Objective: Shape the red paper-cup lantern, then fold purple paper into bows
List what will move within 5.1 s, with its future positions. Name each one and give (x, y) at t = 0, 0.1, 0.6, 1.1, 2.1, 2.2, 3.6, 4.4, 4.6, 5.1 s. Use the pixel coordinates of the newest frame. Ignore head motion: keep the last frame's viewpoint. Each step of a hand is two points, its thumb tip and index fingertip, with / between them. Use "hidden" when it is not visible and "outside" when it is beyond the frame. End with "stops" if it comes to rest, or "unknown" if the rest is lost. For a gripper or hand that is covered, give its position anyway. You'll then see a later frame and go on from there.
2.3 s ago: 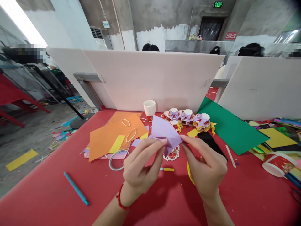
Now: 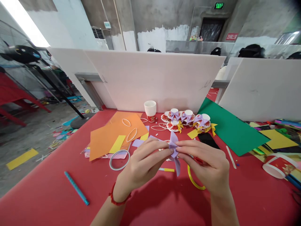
folded purple paper: (174, 151) (175, 151) (176, 152) (175, 154) (175, 154) (175, 156) (174, 156) (171, 142) (172, 140) (174, 145)
left hand: (166, 154)/(175, 154) (166, 154)/(175, 156) (173, 157)/(181, 158) (162, 152)/(172, 156) (171, 153)/(172, 156) (171, 155)/(172, 159) (168, 155)/(172, 161) (168, 152)/(174, 157) (174, 157)/(178, 157) (168, 146)/(173, 149)
right hand: (180, 150)/(174, 154) (179, 150)/(176, 153) (179, 146)/(175, 148) (181, 149)/(174, 144) (177, 152)/(175, 153) (177, 153)/(176, 155) (178, 153)/(173, 159) (177, 146)/(175, 150) (181, 143)/(178, 148) (184, 146)/(181, 150)

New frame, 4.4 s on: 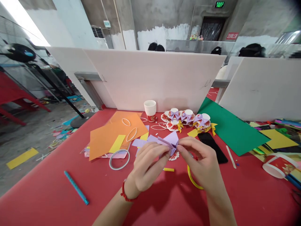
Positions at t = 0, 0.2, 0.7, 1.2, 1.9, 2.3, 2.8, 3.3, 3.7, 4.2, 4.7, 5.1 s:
folded purple paper: (171, 142) (172, 139) (174, 145) (171, 147) (173, 154) (173, 155) (171, 145) (172, 157) (172, 157) (173, 151) (174, 142) (170, 139)
left hand: (168, 152)/(174, 157) (174, 157)/(178, 157) (168, 146)/(173, 149) (168, 146)/(170, 149) (167, 151)/(172, 154) (168, 153)/(172, 159) (165, 149)/(169, 155) (168, 151)/(168, 156) (168, 155)/(167, 157) (164, 156)/(169, 159) (167, 152)/(173, 154) (165, 146)/(164, 141)
right hand: (177, 145)/(175, 150) (182, 143)/(178, 148) (184, 146)/(181, 150) (182, 152)/(174, 151) (187, 156)/(179, 161) (184, 156)/(176, 158) (180, 152)/(175, 153) (179, 152)/(174, 154) (179, 153)/(171, 157) (179, 153)/(173, 153) (182, 147)/(178, 154) (177, 146)/(175, 148)

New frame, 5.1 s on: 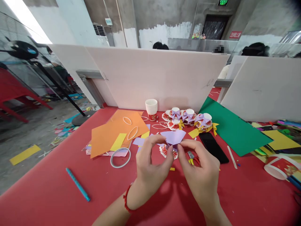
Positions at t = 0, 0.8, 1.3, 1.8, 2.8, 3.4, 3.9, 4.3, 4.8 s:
folded purple paper: (173, 137) (175, 140) (174, 137) (173, 136) (168, 133) (173, 134) (175, 150) (175, 150) (176, 158)
left hand: (168, 144)/(167, 140) (167, 147)/(175, 150) (172, 145)/(170, 149) (165, 143)/(169, 146) (167, 144)/(171, 152) (167, 145)/(171, 153) (171, 150)/(176, 155) (171, 154)/(174, 157) (172, 158)/(173, 160)
right hand: (181, 145)/(178, 147) (176, 148)/(173, 143) (182, 141)/(179, 145) (179, 142)/(176, 147) (177, 145)/(175, 149) (183, 144)/(182, 151) (186, 148)/(179, 152) (186, 148)/(182, 156) (184, 155)/(181, 162)

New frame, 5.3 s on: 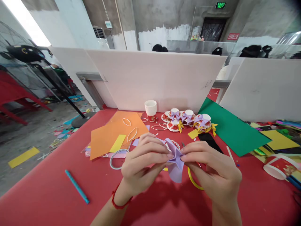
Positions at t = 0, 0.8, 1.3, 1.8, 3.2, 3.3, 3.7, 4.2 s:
folded purple paper: (175, 161) (174, 169) (172, 167) (174, 164) (172, 160) (173, 151) (173, 152) (173, 157)
left hand: (173, 159)/(171, 163) (172, 166)/(169, 171) (167, 163)/(171, 166) (168, 163)/(173, 166) (172, 151)/(172, 156) (176, 151)/(173, 154) (173, 148)/(172, 155) (175, 144)/(166, 161)
right hand: (183, 156)/(181, 164) (184, 162)/(178, 173) (182, 169)/(176, 175) (183, 169)/(178, 175) (177, 149)/(176, 158) (181, 146)/(180, 155) (178, 144)/(179, 153) (179, 143)/(176, 149)

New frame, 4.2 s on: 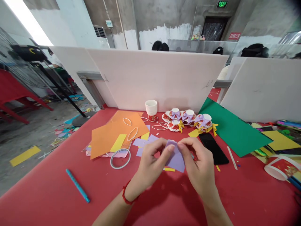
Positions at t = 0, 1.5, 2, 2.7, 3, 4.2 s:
folded purple paper: (175, 157) (170, 145) (158, 144) (161, 155) (162, 150) (171, 133)
left hand: (177, 144)/(167, 161) (181, 147)/(171, 135) (154, 138)/(146, 133) (162, 141)/(160, 153) (159, 136)/(163, 141) (174, 139)/(171, 149)
right hand: (181, 143)/(178, 150) (180, 138)/(178, 142) (162, 154)/(166, 161) (168, 146)/(169, 154) (164, 147)/(165, 151) (170, 139)/(181, 132)

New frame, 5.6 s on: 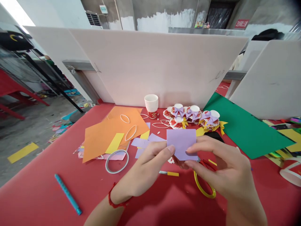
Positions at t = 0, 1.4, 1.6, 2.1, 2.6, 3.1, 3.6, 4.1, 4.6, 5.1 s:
folded purple paper: (182, 144) (194, 147) (193, 148) (192, 147) (188, 147) (189, 143) (186, 144) (181, 145) (178, 144) (174, 138)
left hand: (177, 146)/(183, 165) (187, 159)/(185, 180) (187, 160)/(183, 181) (186, 160)/(183, 177) (182, 155)/(182, 172) (182, 150)/(184, 163) (183, 152)/(187, 162) (178, 149)/(185, 157) (174, 147)/(178, 151) (170, 133)/(162, 145)
right hand: (184, 158)/(187, 156) (188, 160)/(201, 168) (188, 161)/(201, 166) (187, 159)/(200, 165) (184, 157)/(199, 157) (184, 150)/(205, 147) (182, 152)/(200, 142) (188, 146)/(194, 133) (189, 140)/(194, 133) (182, 150)/(187, 134)

